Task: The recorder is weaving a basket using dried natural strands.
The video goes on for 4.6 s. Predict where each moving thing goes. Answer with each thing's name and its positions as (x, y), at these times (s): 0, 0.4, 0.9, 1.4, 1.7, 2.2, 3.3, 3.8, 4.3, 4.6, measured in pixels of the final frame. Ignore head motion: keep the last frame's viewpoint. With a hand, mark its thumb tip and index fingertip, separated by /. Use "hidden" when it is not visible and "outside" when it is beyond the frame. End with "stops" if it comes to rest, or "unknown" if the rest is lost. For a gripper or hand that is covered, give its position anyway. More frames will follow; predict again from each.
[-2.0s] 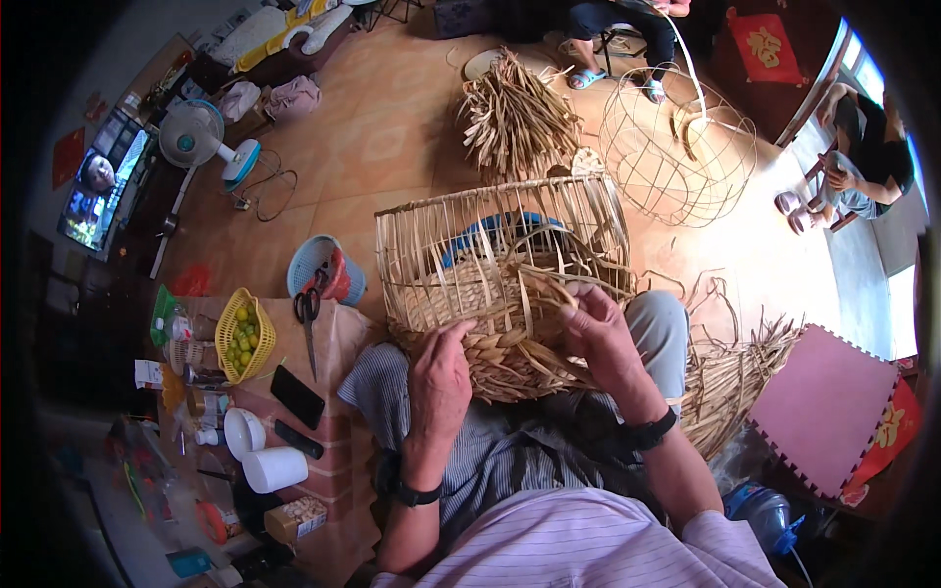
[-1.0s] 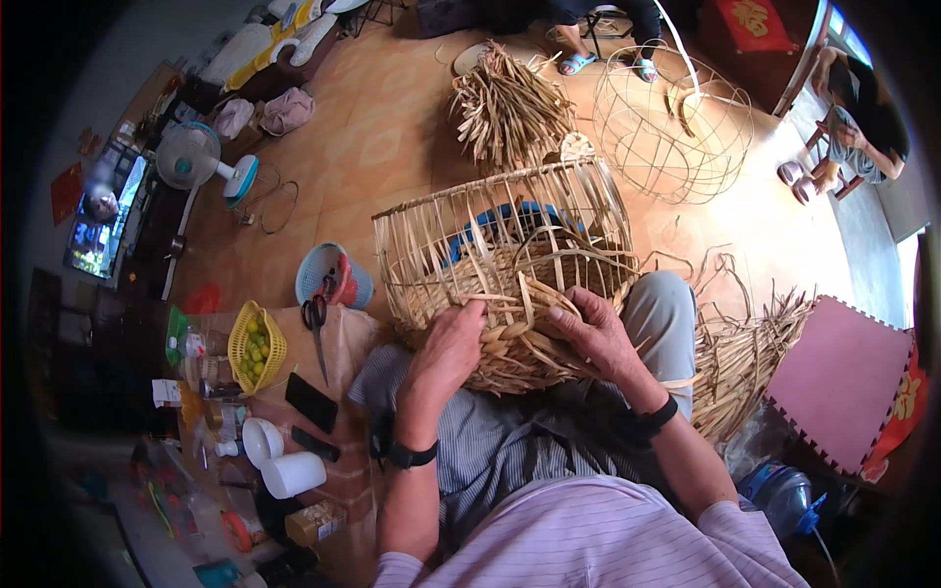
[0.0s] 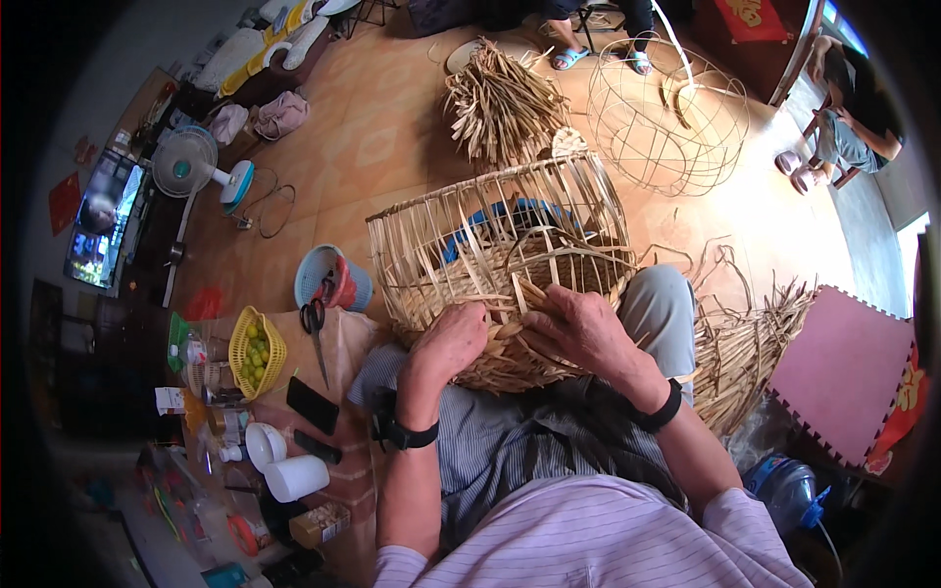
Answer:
left hand: (479, 323)/(476, 326) (478, 324)/(477, 325) (473, 329)/(485, 327) (477, 325)/(480, 318) (465, 324)/(461, 309) (450, 346)/(442, 338) (528, 323)/(522, 323) (516, 329)/(519, 321) (514, 329)/(524, 311) (518, 326)/(524, 305)
right hand: (532, 329)/(552, 315) (542, 319)/(564, 321) (535, 323)/(557, 322) (604, 310)/(596, 335) (576, 325)/(581, 344) (613, 354)/(613, 366) (564, 339)/(568, 314) (551, 336)/(550, 310) (537, 344)/(549, 326) (538, 338)/(553, 323)

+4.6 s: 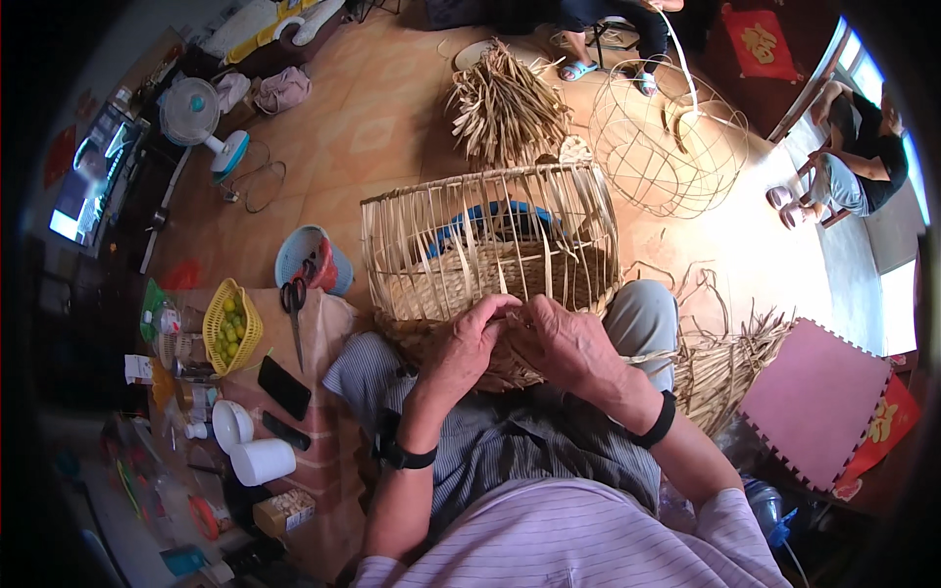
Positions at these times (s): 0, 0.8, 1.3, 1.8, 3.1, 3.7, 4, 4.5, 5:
left hand: (503, 325)/(512, 305) (503, 325)/(513, 311) (491, 348)/(516, 309) (514, 338)/(515, 311) (536, 342)/(513, 298) (526, 348)/(509, 334) (539, 354)/(515, 331) (520, 317)/(504, 326) (503, 299)/(508, 309)
right hand: (523, 339)/(539, 325) (544, 371)/(568, 349) (557, 396)/(563, 388) (651, 318)/(615, 333) (514, 287)/(512, 274) (510, 301)/(510, 276) (524, 307)/(533, 290) (530, 332)/(542, 308) (563, 313)/(559, 320)

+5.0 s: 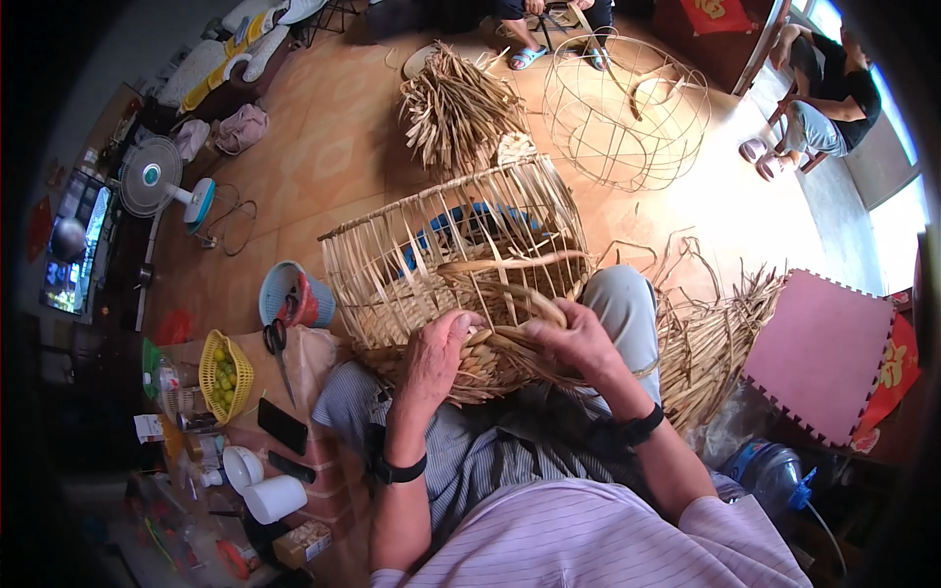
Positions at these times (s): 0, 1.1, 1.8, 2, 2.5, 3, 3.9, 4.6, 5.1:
partly woven basket: (457, 275) (448, 284) (438, 284) (433, 266) (406, 277) (429, 286) (386, 261) (360, 269) (354, 279)
left hand: (466, 314)/(476, 321) (484, 326)/(473, 348) (462, 319)/(455, 335) (440, 279)/(429, 302) (463, 364)/(441, 400) (405, 416)/(378, 466) (223, 371)/(237, 389) (195, 348)/(204, 364) (190, 327)/(198, 343)
right hand: (530, 317)/(530, 323) (527, 265)/(532, 277) (510, 254)/(506, 254) (491, 212)/(487, 218) (549, 251)/(570, 286) (489, 345)/(483, 330) (577, 254)/(567, 225) (531, 274)/(521, 226) (588, 260)/(581, 272)

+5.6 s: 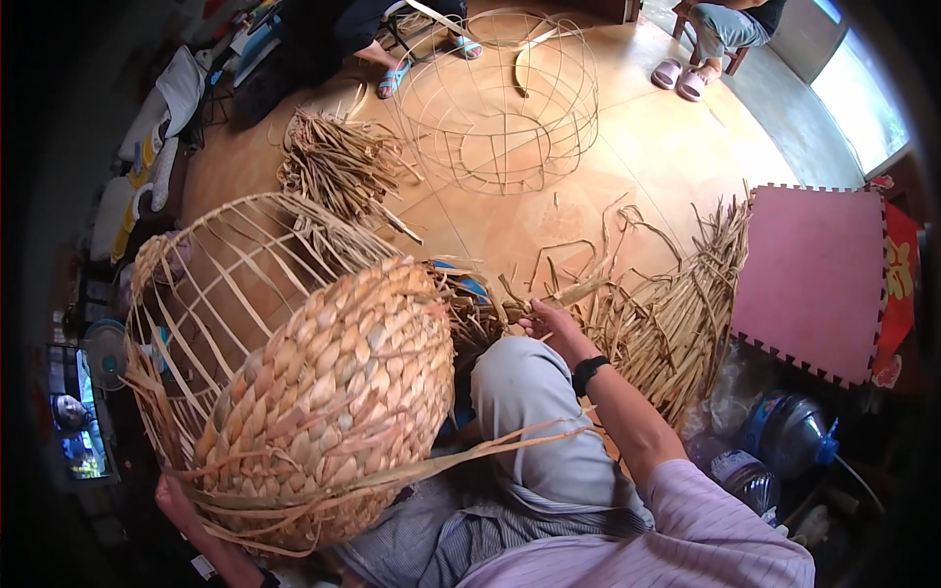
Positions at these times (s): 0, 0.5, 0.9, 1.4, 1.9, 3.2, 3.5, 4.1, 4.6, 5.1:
partly woven basket: (291, 375) (357, 335) (363, 353) (362, 362) (361, 360) (361, 346) (360, 350) (353, 354) (314, 348) (367, 367)
bundle of dried strands: (493, 316) (523, 314) (555, 328) (566, 341) (588, 357) (559, 331) (562, 339) (569, 323) (628, 260) (700, 331)
left hand: (168, 473)/(175, 464) (297, 445)/(313, 456) (318, 458)/(329, 466) (320, 457)/(335, 467) (318, 456)/(332, 456) (300, 441)/(306, 438) (298, 446)/(308, 448) (294, 437)/(306, 443) (241, 401)/(261, 398) (340, 435)/(348, 442)
right hand: (532, 298)/(525, 306) (534, 303)/(526, 308) (569, 305)/(556, 325) (609, 295)/(603, 320) (660, 304)/(653, 333) (756, 253)/(731, 242) (623, 318)/(613, 319) (542, 320)/(530, 331) (737, 281)/(726, 266) (764, 349)/(760, 334)

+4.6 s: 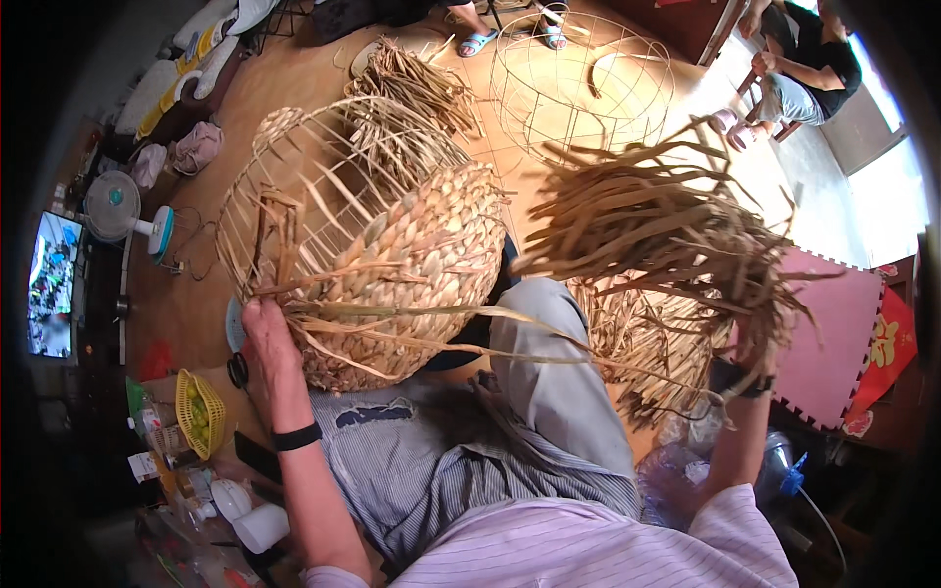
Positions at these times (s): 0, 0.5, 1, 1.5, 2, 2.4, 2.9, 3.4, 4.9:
partly woven basket: (360, 247) (410, 275) (400, 271) (395, 272) (398, 270) (395, 273) (412, 268) (398, 269) (406, 267)
bundle of dried strands: (669, 250) (709, 335) (726, 353) (724, 351) (633, 311) (614, 298) (626, 297) (617, 301) (634, 345)
left hand: (265, 277)/(285, 283) (360, 338)/(361, 352) (321, 317)/(324, 324) (296, 380)/(286, 359) (304, 390)/(295, 369) (328, 401)/(322, 383) (362, 399)/(360, 383) (295, 377)/(282, 356) (641, 323)/(619, 256)
right hand: (752, 295)/(745, 281) (759, 368)/(758, 354) (772, 394)/(772, 376) (788, 366)/(770, 354) (686, 305)/(681, 307) (626, 375)/(638, 373) (593, 356)/(594, 357) (589, 406)/(601, 389) (606, 424)/(608, 401)

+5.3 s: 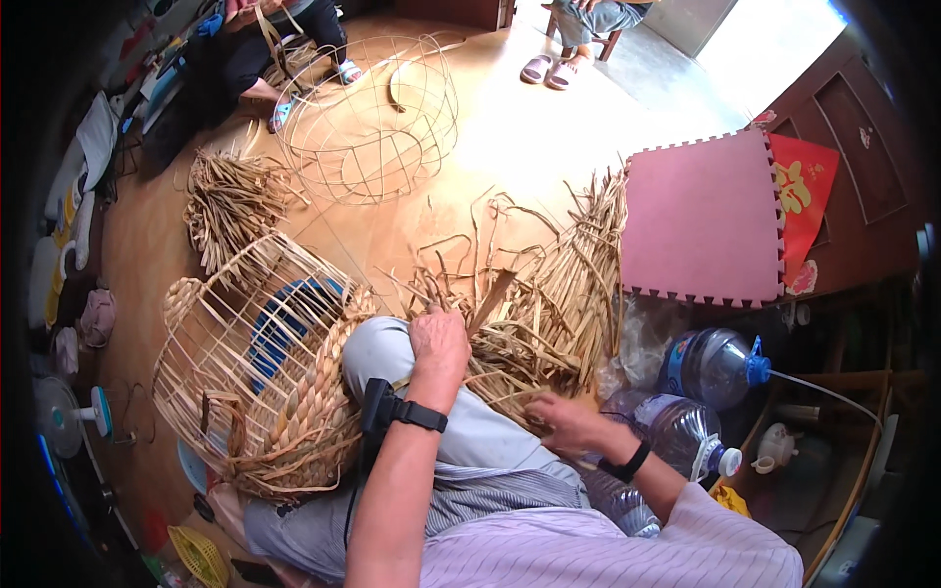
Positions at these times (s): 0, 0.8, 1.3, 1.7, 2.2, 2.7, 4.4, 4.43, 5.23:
partly woven basket: (265, 365) (265, 365) (265, 384) (273, 381) (284, 371) (281, 370) (136, 417) (137, 420) (281, 375)
bundle of dried strands: (497, 350) (513, 312) (517, 298) (546, 281) (556, 274) (534, 278) (321, 385) stops
left hand: (466, 346)/(451, 322) (274, 359)/(257, 331) (284, 436)/(241, 424) (288, 389)/(239, 396) (291, 383)/(276, 388) (263, 380)/(284, 396) unknown
right hand: (537, 433)/(530, 402) (504, 360)/(502, 340) (504, 337)/(507, 322) (512, 319)/(518, 308) (516, 324)/(522, 318) (512, 301)/(516, 282) (253, 256)/(269, 276) (254, 260)/(260, 286) (349, 319)/(351, 293)

